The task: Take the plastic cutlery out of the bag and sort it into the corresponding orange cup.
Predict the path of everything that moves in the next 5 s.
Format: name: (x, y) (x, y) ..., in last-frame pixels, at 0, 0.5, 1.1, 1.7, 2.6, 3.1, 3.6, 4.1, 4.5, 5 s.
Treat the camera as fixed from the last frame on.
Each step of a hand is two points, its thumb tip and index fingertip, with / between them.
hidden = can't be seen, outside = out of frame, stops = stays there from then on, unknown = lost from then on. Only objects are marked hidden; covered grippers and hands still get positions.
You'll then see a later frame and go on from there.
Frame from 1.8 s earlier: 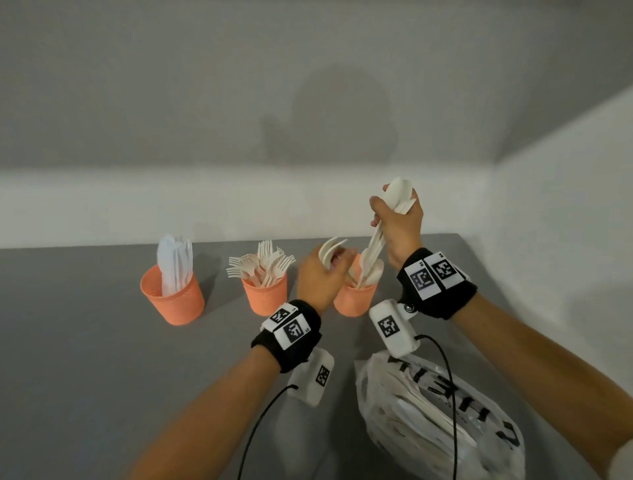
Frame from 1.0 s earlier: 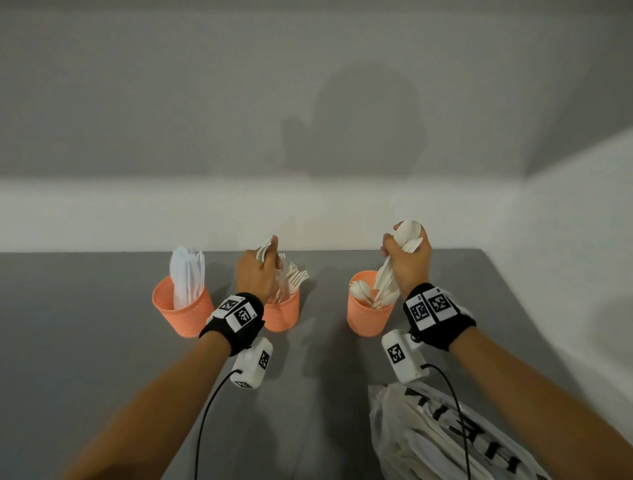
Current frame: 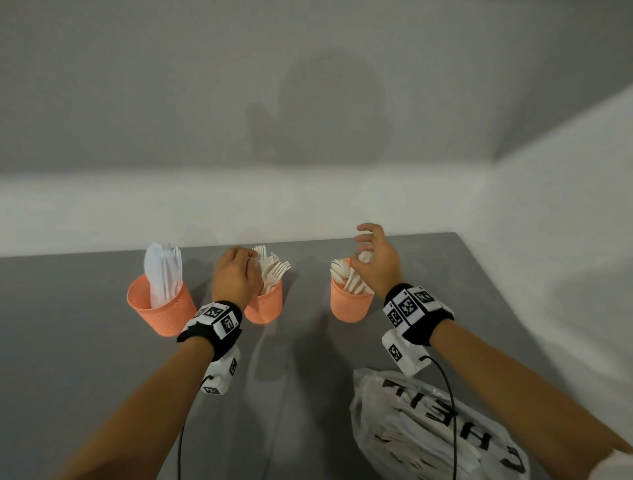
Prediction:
clear plastic bag with black lettering: (437, 428) (437, 428) (437, 428) (427, 438) (406, 423) (406, 428) (414, 428) (411, 424) (430, 431) (430, 431)
bunch of mixed white plastic cutlery: hidden hidden hidden (402, 431) (378, 398) (383, 400) (397, 401) (455, 380) (329, 341) (259, 335)
left hand: (253, 258)/(254, 260) (286, 262)/(258, 235) (322, 297)/(313, 266) (381, 439)/(385, 395) (351, 413)/(370, 372) (350, 409)/(361, 367) (369, 396)/(368, 356) (381, 405)/(382, 363) (279, 358)/(311, 384) (253, 419)/(266, 395)
right hand: (352, 256)/(354, 231) (330, 264)/(342, 240) (355, 258)/(355, 262) (415, 470)/(427, 416) (371, 435)/(384, 381) (372, 432)/(380, 392) (395, 439)/(388, 399) (422, 359)/(432, 368) (298, 320)/(305, 324) (240, 341)/(240, 341)

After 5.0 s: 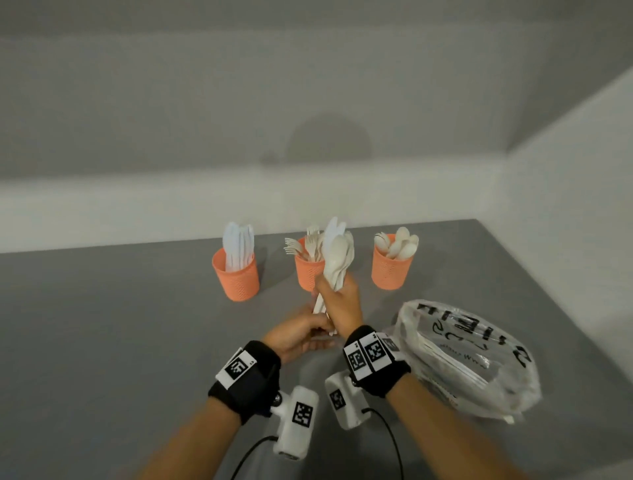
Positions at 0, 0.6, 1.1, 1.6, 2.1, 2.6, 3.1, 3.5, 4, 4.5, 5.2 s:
bunch of mixed white plastic cutlery: (333, 272) (326, 280) (329, 296) (328, 300) (336, 297) (351, 296) (328, 308) (342, 304) (344, 308) (349, 303) (356, 305)
bunch of white plastic knives: hidden hidden hidden (310, 275) (307, 282) (281, 271) (310, 288) (297, 291) (302, 254) (281, 253) (287, 264)
left hand: (334, 330)/(340, 317) (322, 321)/(319, 319) (297, 271)/(296, 275) (306, 269)/(305, 275) (315, 273)/(315, 273) (294, 250)/(297, 258) (333, 289)/(327, 279) (312, 256)/(320, 270) (315, 253)/(313, 268) (298, 238)/(302, 254) (305, 248)/(305, 256)
right hand: (317, 278)/(318, 278) (301, 291)/(307, 292) (313, 300)/(314, 299) (307, 295)/(306, 300) (313, 294)/(313, 290) (331, 287)/(333, 292) (304, 315)/(303, 316) (319, 301)/(325, 305) (325, 304)/(325, 307) (334, 294)/(331, 294) (342, 305)/(341, 304)

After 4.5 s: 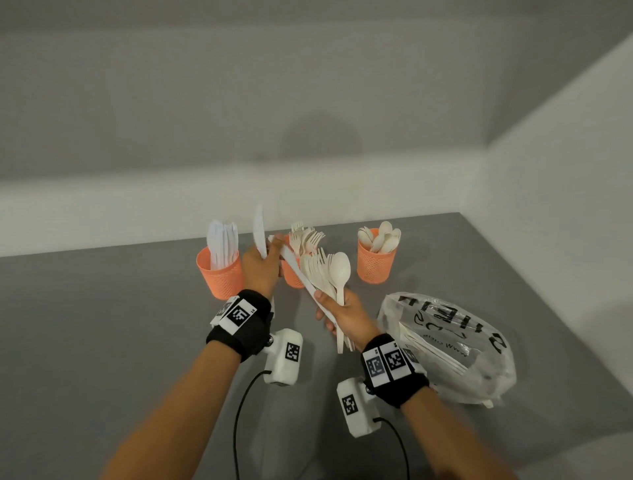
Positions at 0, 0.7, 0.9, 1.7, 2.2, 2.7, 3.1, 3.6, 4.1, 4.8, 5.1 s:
bunch of mixed white plastic cutlery: (331, 297) (339, 299) (337, 299) (331, 299) (327, 307) (309, 306) (336, 296) (354, 295) (338, 289) (316, 303) (321, 309)
bunch of white plastic knives: (262, 249) (269, 260) (289, 252) (292, 264) (286, 278) (284, 265) (226, 262) (192, 226) (196, 237) (202, 252) (202, 252)
left hand: (279, 234)/(283, 250) (287, 244)/(287, 252) (314, 250)/(303, 262) (309, 262)/(314, 270) (318, 269)/(313, 280) (317, 268)/(307, 263) (242, 245)/(241, 261) (208, 213)/(211, 232) (226, 231)/(211, 219) (322, 271)/(312, 272) (303, 275)/(318, 285)
right hand: (317, 289)/(313, 289) (325, 299)/(324, 298) (321, 302)/(323, 301) (313, 295)/(312, 295) (298, 300)/(305, 309) (297, 312)/(290, 307) (317, 280)/(321, 298) (335, 282)/(341, 295) (319, 279)/(325, 289) (298, 301)/(299, 302) (303, 293)/(301, 304)

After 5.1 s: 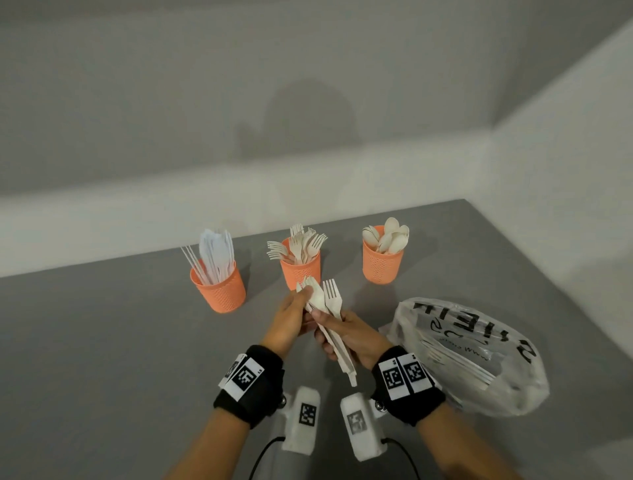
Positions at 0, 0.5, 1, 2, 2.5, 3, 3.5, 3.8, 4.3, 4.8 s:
bunch of mixed white plastic cutlery: (331, 325) (334, 310) (345, 305) (346, 301) (345, 304) (337, 305) (334, 306) (337, 308) (357, 298) (359, 301)
bunch of white plastic forks: hidden hidden hidden (311, 293) (287, 308) (295, 304) (300, 300) (302, 301) (323, 284) (316, 304)
left hand: (309, 288)/(326, 298) (325, 294)/(313, 293) (338, 291)/(335, 299) (330, 292)/(338, 300) (290, 283)/(303, 298) (317, 293)/(321, 302) (325, 299)/(326, 302) (327, 301)/(329, 302) (343, 288)/(345, 302) (346, 288)/(346, 302)
right hand: (311, 310)/(309, 322) (322, 307)/(323, 301) (337, 305)/(340, 300) (339, 307)/(332, 302) (340, 301)/(330, 294) (330, 300)/(315, 291) (325, 301)/(308, 295) (331, 304)/(316, 299) (364, 277)/(332, 294) (360, 305)/(341, 301)

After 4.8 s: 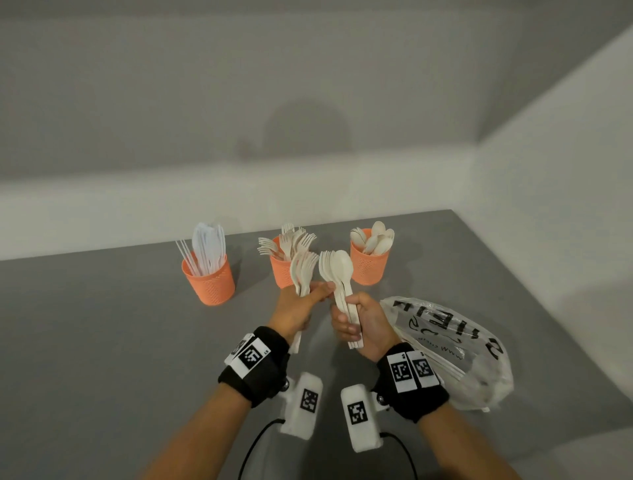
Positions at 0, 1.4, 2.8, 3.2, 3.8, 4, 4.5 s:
bunch of mixed white plastic cutlery: (342, 295) (358, 280) (386, 219) (381, 221) (371, 242) stops
bunch of white plastic forks: (301, 295) (328, 244) (277, 242) (281, 245) (288, 249) stops
left hand: (330, 281)/(329, 293) (343, 244)/(346, 250) (294, 224)/(293, 233) (295, 231)/(273, 211) (295, 225)/(293, 221) (297, 228)/(300, 229) (315, 245)/(302, 236)
right hand: (343, 298)/(325, 293) (350, 264)/(337, 256) (390, 199)/(389, 203) (379, 202)/(387, 193) (376, 219)/(374, 218) (368, 224)/(375, 221) (355, 229)/(357, 224)

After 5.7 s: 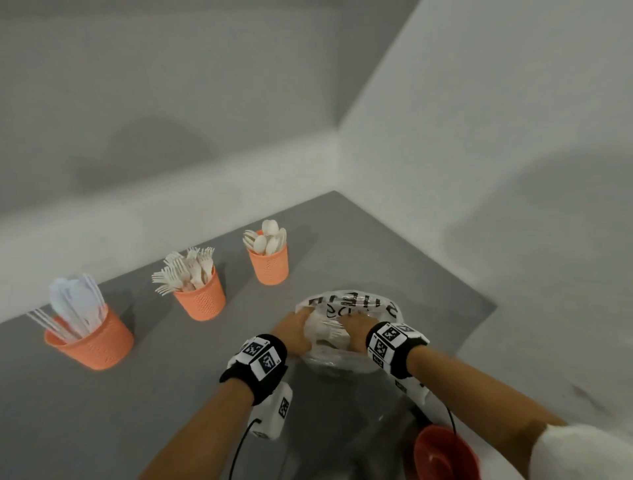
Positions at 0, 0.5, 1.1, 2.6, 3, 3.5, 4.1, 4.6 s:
clear plastic bag with black lettering: (348, 330) (337, 332) (335, 329) (336, 318) stops
bunch of mixed white plastic cutlery: (329, 332) (317, 326) (321, 321) (245, 264) (184, 301) (190, 325) (207, 297) (209, 300)
left hand: (308, 344)/(313, 306) (298, 332)/(306, 297) (294, 324)/(295, 291) (222, 296)/(244, 290) (208, 302)/(199, 291) (203, 297)/(218, 299) (177, 289)/(169, 288) (193, 289)/(192, 300)
right hand: (338, 343)/(338, 317) (322, 344)/(325, 325) (331, 341)/(331, 315) (210, 271)/(220, 278) (171, 319)/(166, 320) (169, 354)/(168, 363) (201, 313)/(205, 305) (198, 315)/(204, 306)

